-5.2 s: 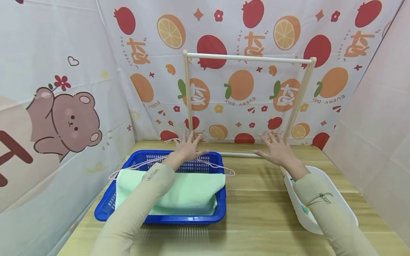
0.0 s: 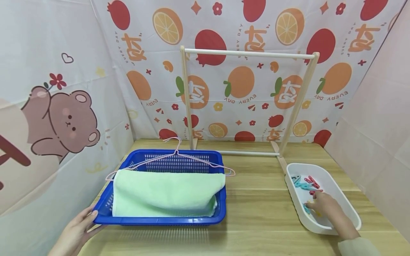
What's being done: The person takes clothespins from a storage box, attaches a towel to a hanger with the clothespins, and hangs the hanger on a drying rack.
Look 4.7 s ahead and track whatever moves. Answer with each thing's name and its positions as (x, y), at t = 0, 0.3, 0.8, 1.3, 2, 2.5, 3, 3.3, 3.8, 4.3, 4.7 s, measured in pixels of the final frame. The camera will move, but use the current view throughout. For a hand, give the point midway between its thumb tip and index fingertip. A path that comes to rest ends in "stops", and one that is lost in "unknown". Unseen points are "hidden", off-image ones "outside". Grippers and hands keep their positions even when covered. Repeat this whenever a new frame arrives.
yellow clothespin: (317, 212) (316, 206) (315, 200) (316, 198) (316, 190) (313, 188) (310, 185) (308, 184) (304, 182) (297, 176) (291, 172)
right hand: (299, 204) (302, 206) (302, 203) (305, 198) (304, 192) (301, 188) (299, 186) (296, 185) (292, 182) (284, 178) (279, 174)

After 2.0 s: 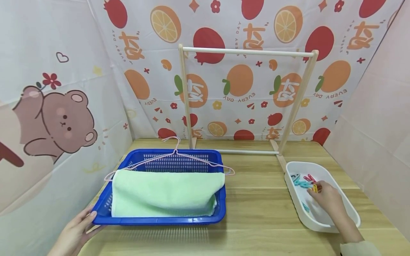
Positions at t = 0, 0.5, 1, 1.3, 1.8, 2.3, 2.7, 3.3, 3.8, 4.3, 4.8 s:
yellow clothespin: (315, 188) (313, 186) (310, 184) (308, 183) (304, 180) (297, 175) (291, 171) (277, 167) (264, 170) (255, 169) (254, 171)
left hand: (85, 210) (85, 209) (85, 210) (84, 210) (85, 210) (85, 210) (85, 208) (81, 197) (80, 179) (94, 173) (101, 175)
right hand: (304, 190) (301, 187) (298, 185) (296, 183) (291, 181) (284, 176) (278, 173) (264, 170) (252, 173) (242, 172) (241, 174)

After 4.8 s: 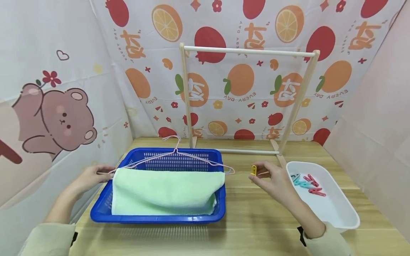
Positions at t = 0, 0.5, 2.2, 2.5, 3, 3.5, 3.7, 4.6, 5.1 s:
pink wire hanger: (176, 151) (176, 152) (171, 143) (171, 144) (172, 139) (176, 134) (180, 131) (187, 126) (185, 122)
light green towel: (166, 192) (166, 192) (165, 193) (165, 193) (165, 192) (166, 188) (167, 188) (168, 185) (168, 181)
yellow clothespin: (254, 170) (254, 172) (257, 174) (257, 175) (257, 175) (257, 173) (258, 171) (257, 158) (257, 154)
left hand: (102, 173) (99, 174) (106, 169) (105, 168) (102, 168) (102, 161) (105, 159) (103, 156) (99, 153)
right hand: (241, 173) (241, 174) (244, 177) (244, 177) (244, 177) (245, 176) (245, 174) (249, 159) (249, 154)

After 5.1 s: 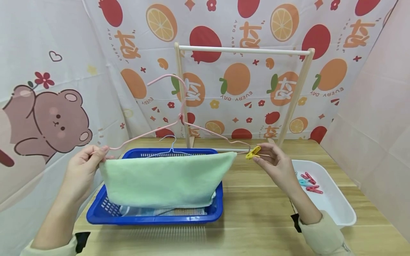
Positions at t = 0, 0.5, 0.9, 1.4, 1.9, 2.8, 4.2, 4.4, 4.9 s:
pink wire hanger: (181, 122) (179, 117) (172, 107) (168, 103) (171, 107) (176, 115) stops
light green towel: (164, 181) (165, 179) (165, 172) (166, 167) (165, 171) (166, 173) stops
yellow clothespin: (253, 153) (248, 143) (248, 136) (250, 133) (246, 133) (243, 137) (240, 135) (240, 135) (241, 139)
left hand: (93, 155) (90, 153) (84, 151) (81, 149) (81, 151) (84, 152) (85, 155) stops
right hand: (246, 153) (243, 144) (244, 137) (247, 133) (240, 134) (237, 136) (232, 136) (232, 136) (243, 131)

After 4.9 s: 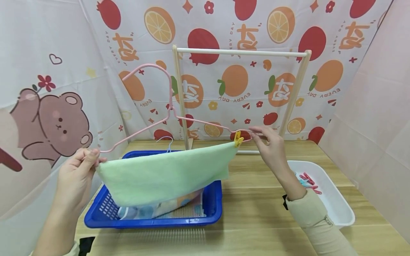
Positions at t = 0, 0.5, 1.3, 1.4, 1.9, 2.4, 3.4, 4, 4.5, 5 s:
pink wire hanger: (172, 116) (180, 118) (180, 118) (180, 118) (180, 117) (179, 116) (172, 110) (175, 112) (176, 115) (177, 117)
light green towel: (165, 175) (171, 181) (170, 180) (170, 180) (169, 179) stops
left hand: (85, 158) (95, 160) (107, 157) (106, 156) (105, 155) (104, 155) (98, 154) (100, 153) stops
right hand: (241, 132) (244, 134) (242, 135) (242, 135) (241, 136) (242, 137) (279, 150) (297, 191) (293, 203) (292, 208)

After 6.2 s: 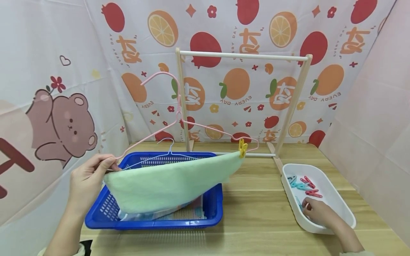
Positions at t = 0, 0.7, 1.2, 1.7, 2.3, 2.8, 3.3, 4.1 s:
teal clothespin: (301, 206) (302, 205) (304, 205) (305, 200) (309, 185) (305, 175) (294, 164) (277, 162)
right hand: (293, 211) (290, 207) (292, 207) (293, 200) (298, 183) (295, 173) (288, 163) (271, 162)

